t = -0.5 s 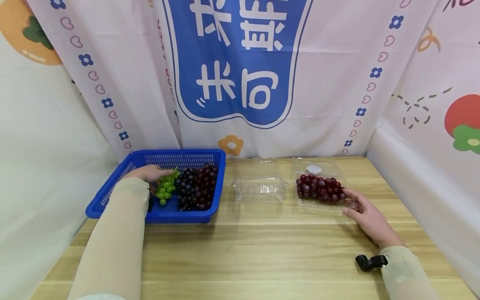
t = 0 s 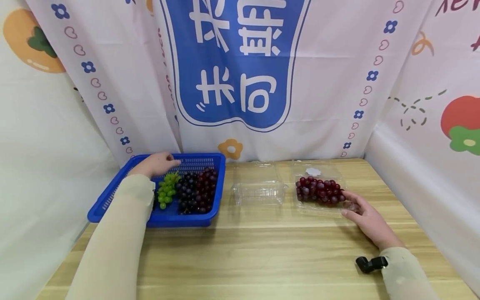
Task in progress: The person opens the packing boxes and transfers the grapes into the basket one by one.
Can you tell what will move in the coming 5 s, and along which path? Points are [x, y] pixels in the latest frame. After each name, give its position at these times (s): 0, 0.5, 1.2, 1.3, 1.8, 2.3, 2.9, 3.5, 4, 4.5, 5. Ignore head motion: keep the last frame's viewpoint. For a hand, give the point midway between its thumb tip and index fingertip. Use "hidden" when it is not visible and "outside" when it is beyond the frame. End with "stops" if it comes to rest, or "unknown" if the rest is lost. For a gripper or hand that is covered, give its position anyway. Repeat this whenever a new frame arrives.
left hand: [172, 164] [210, 151] [271, 178] [278, 183] [318, 197] [327, 190] [323, 190] [321, 189] [320, 189] [322, 193] [326, 196]

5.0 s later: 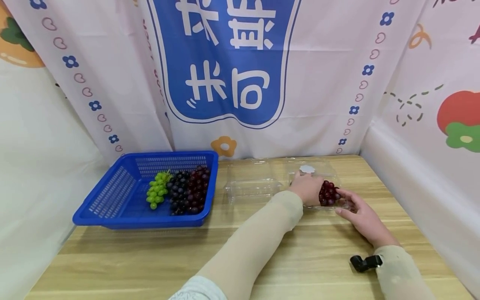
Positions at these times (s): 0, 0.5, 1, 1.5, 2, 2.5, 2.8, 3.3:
bunch of red grapes: [323, 192] [324, 191] [324, 180] [312, 158] [224, 135] [154, 148] [144, 156] [140, 174]
left hand: [321, 194] [316, 195] [323, 180] [304, 144] [217, 119] [148, 135] [134, 152] [128, 176]

